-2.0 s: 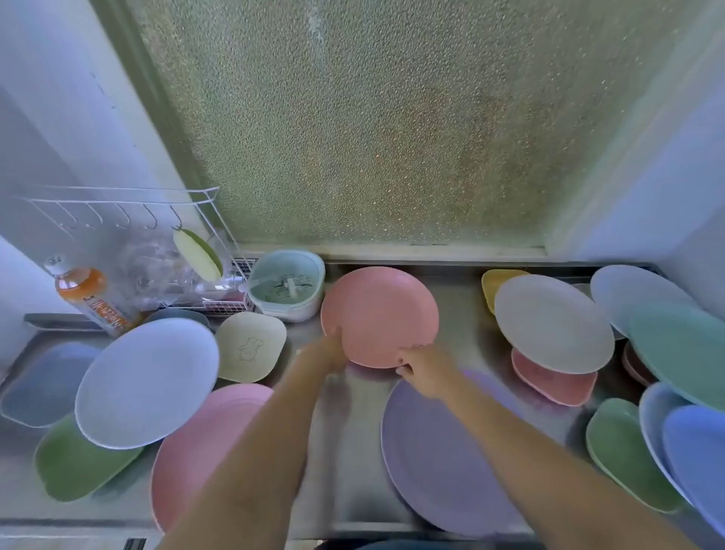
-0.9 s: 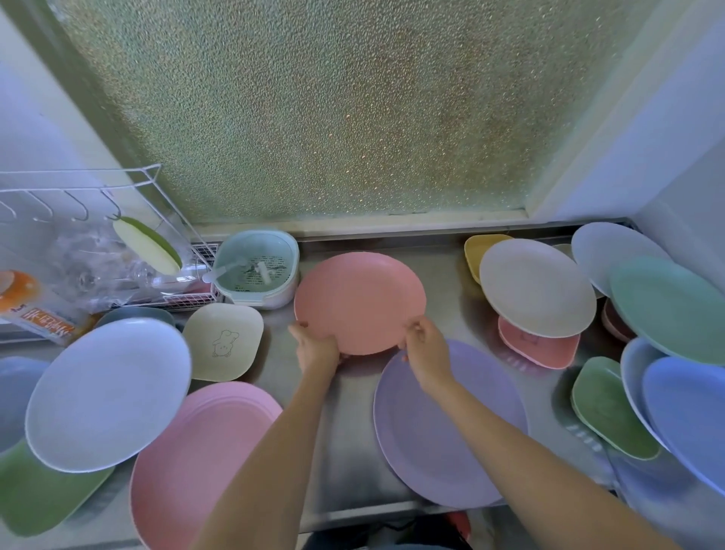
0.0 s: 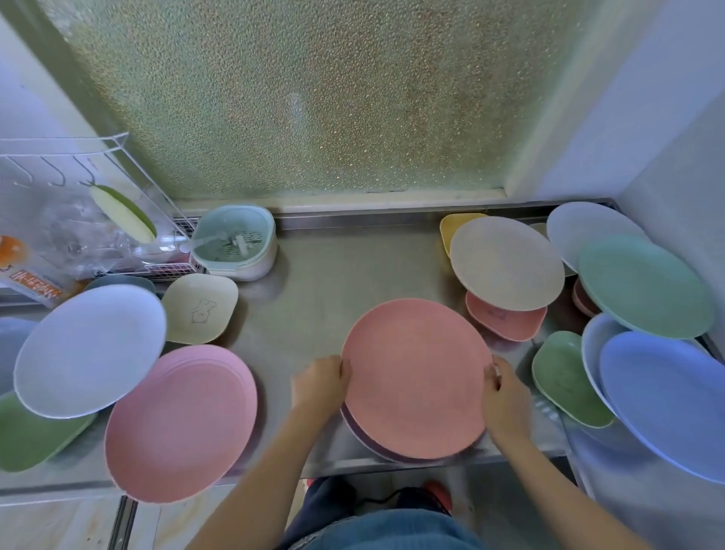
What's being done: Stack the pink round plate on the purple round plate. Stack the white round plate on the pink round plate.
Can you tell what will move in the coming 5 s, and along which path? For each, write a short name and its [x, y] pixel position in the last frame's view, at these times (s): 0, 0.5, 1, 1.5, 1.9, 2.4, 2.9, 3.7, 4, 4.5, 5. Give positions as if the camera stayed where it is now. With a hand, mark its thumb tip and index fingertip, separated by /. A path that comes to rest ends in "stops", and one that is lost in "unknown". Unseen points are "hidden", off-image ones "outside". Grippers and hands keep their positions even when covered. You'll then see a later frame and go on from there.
large salmon-pink round plate: [417, 379] [410, 385] [351, 367] [349, 363] [346, 362] [346, 362] [346, 362] [346, 362] [346, 362] [407, 363] [408, 368]
light pink round plate: [181, 423] [181, 423] [181, 423] [181, 423] [181, 423] [190, 419] [228, 405] [358, 362] [355, 366] [409, 368] [412, 368]
left hand: [344, 356]/[337, 377] [339, 367]/[328, 380] [276, 366]/[279, 371] [273, 368]/[277, 370] [223, 359]/[218, 368] [124, 458]/[112, 443] [139, 429]/[132, 468] [289, 347]/[285, 357] [289, 353]/[281, 352] [339, 349]/[339, 331] [352, 332]/[345, 344]
right hand: [490, 364]/[484, 358] [478, 375]/[483, 352] [420, 349]/[423, 318] [418, 342]/[421, 312] [336, 353]/[336, 320] [242, 372]/[234, 347] [260, 335]/[249, 326] [420, 346]/[413, 316] [416, 345]/[408, 317] [467, 350]/[463, 321] [534, 302]/[541, 312]

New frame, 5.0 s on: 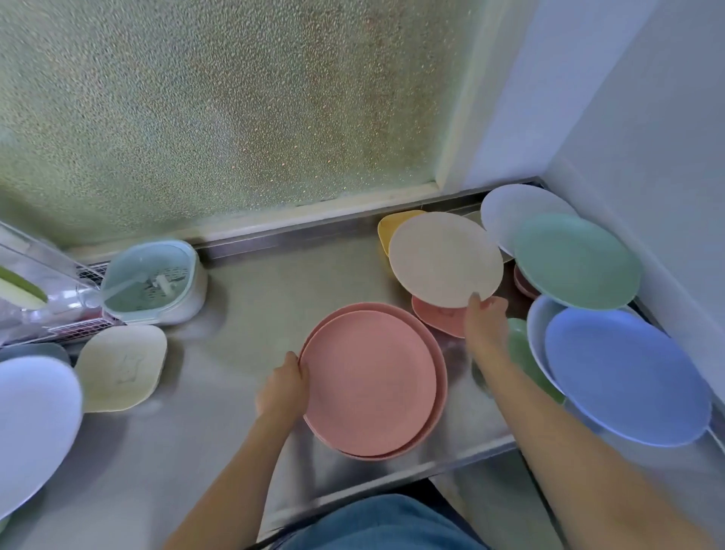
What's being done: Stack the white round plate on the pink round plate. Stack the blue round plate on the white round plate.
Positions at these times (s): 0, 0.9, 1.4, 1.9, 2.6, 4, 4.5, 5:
off-white round plate: [445, 260] [386, 334] [365, 379] [359, 382] [362, 381] [359, 384] [359, 384] hidden
blue round plate: [626, 375] [626, 375] [626, 375] [626, 375] [626, 375] [568, 357] [413, 344] [360, 377]
left hand: [299, 361]/[294, 376] [301, 376]/[303, 378] [294, 379]/[302, 360] [291, 383]/[291, 372] [288, 382]/[284, 355] [301, 378]/[300, 362] [295, 373]/[298, 353] [289, 356]/[298, 361]
right hand: [476, 296]/[485, 303] [458, 321]/[450, 297] [421, 342]/[417, 317] [418, 340]/[421, 315] [429, 338]/[411, 326] [528, 383]/[525, 371] [394, 403]/[385, 394] [353, 448]/[341, 440]

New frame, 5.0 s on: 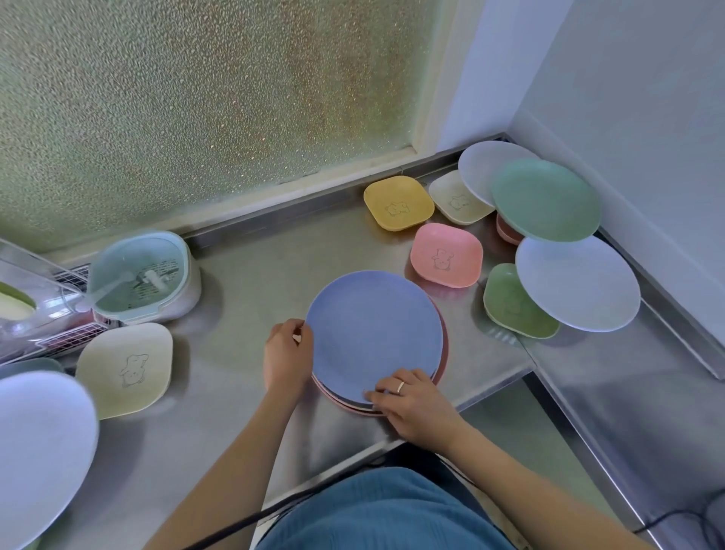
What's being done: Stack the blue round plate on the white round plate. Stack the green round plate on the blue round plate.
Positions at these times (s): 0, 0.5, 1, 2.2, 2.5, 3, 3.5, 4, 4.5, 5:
green round plate: [547, 200] [547, 200] [547, 200] [397, 266] [387, 323] [379, 343] [392, 336] [391, 335] [392, 335] [382, 338]
left hand: [303, 328]/[311, 332] [307, 337]/[310, 297] [353, 286]/[358, 254] [324, 269]/[334, 283] [318, 321]/[324, 328] [306, 363]/[311, 339] [321, 354]/[324, 328] [315, 345]/[332, 338] [325, 342]/[329, 329] [308, 351]/[313, 333]
right hand: [380, 401]/[367, 397] [423, 337]/[429, 303] [480, 285]/[491, 255] [430, 314]/[422, 311] [430, 307]/[437, 272] [430, 312]/[423, 292] [446, 307]/[435, 288] [442, 303]/[435, 292] [445, 307]/[433, 295] [435, 311]/[423, 291]

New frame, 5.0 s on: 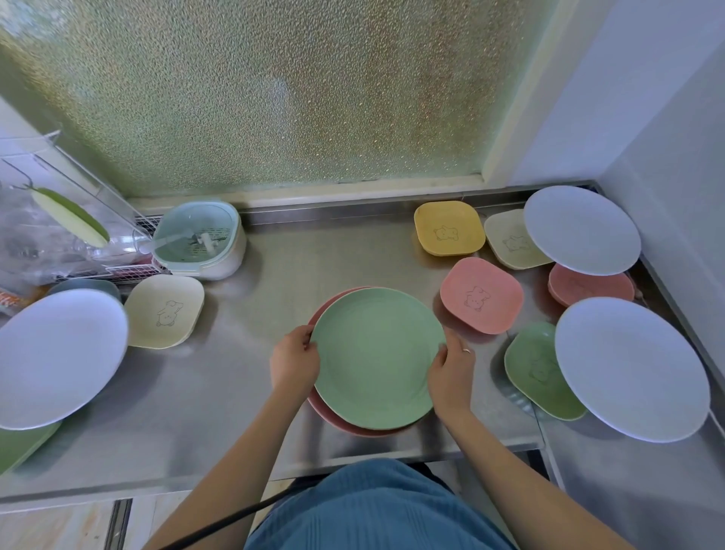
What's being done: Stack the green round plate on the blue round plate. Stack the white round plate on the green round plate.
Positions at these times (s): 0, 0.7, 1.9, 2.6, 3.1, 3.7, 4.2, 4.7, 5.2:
large salmon-pink round plate: [372, 363] [372, 363] [372, 363] [372, 363] [372, 363] [372, 363] [373, 340] [381, 339] [381, 339]
green round plate: [377, 358] [358, 361] [358, 363] [358, 363] hidden hidden hidden hidden hidden
white round plate: [632, 369] [632, 369] [630, 367] [421, 298] [350, 363] [351, 365] [375, 335] [380, 333] [380, 333]
left hand: [308, 346]/[319, 331] [296, 348]/[301, 330] [399, 324]/[409, 301] [368, 259]/[372, 273] [298, 332]/[298, 327] [292, 345]/[294, 333] [317, 317]/[320, 312] [391, 241]/[385, 222] [416, 259]/[415, 250]
right hand: [445, 349]/[441, 324] [426, 348]/[422, 324] [575, 391]/[578, 360] [420, 350]/[403, 328] [398, 350]/[415, 316] [403, 369]/[422, 334] [425, 334]/[443, 301] [546, 264]/[542, 272] [558, 252]/[539, 255]

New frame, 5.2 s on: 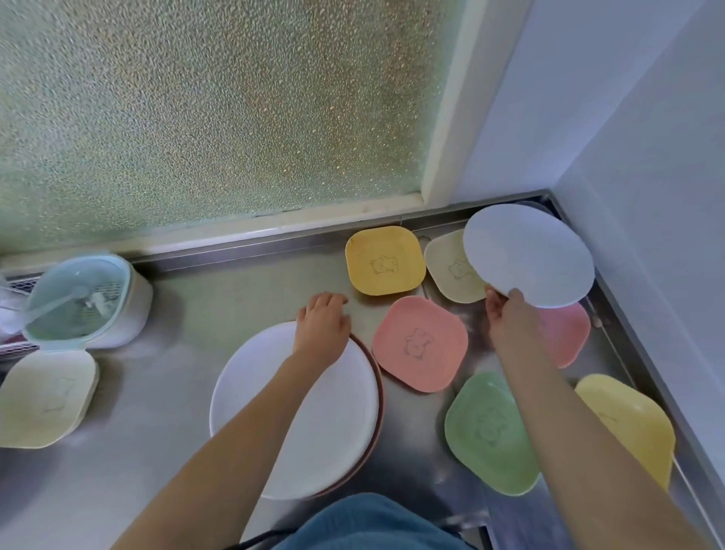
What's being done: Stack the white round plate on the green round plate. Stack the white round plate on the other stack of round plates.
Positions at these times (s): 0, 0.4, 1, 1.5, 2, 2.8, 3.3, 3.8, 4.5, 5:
large salmon-pink round plate: [300, 412] [300, 412] [300, 412] [300, 412] [305, 416] [163, 450] [136, 462] [103, 477] stops
white round plate: [528, 255] [386, 287] [305, 401] [302, 404] [303, 406] [162, 439] [136, 453] [136, 453] hidden hidden
white round plate: outside outside outside outside outside outside outside [22, 446] [131, 454] [130, 454]
left hand: [343, 309]/[344, 294] [285, 281]/[288, 279] [230, 395]/[216, 377] [225, 412]/[222, 384] [220, 421]/[224, 389] [7, 490]/[45, 473] outside outside [46, 480]/[31, 532] [61, 470]/[40, 530]
right hand: [505, 289]/[486, 289] [420, 337]/[412, 339] [371, 403]/[380, 421] [369, 401]/[376, 360] [367, 405]/[374, 363] [209, 417]/[225, 379] outside [51, 386]/[57, 371] [215, 406]/[216, 390] [221, 413]/[219, 377]

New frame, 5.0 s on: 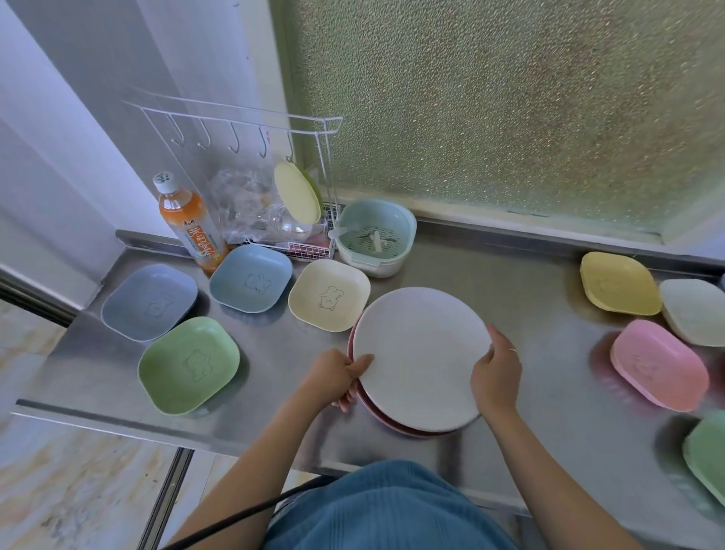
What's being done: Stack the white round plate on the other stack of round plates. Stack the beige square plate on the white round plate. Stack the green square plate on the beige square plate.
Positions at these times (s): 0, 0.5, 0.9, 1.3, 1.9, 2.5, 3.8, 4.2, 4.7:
beige square plate: [328, 295] [328, 295] [328, 295] [323, 292] [416, 312] [426, 350] [420, 362] [420, 362] hidden
green square plate: [189, 365] [189, 365] [189, 365] [189, 365] [189, 365] [189, 365] [287, 309] [400, 313] [429, 344]
left hand: [371, 351]/[356, 389] [339, 330]/[346, 378] [314, 320]/[295, 321] [299, 314]/[289, 306] [390, 336]/[379, 323] [383, 349]/[376, 359] [311, 332]/[315, 322] [409, 371]/[416, 339] [386, 349]/[385, 303]
right hand: [495, 355]/[490, 326] [496, 356]/[497, 324] [486, 362]/[481, 324] [487, 364]/[484, 327] [462, 323]/[465, 299] [474, 358]/[478, 314] [371, 310]/[373, 290] [448, 320]/[437, 310] [478, 341]/[487, 315]

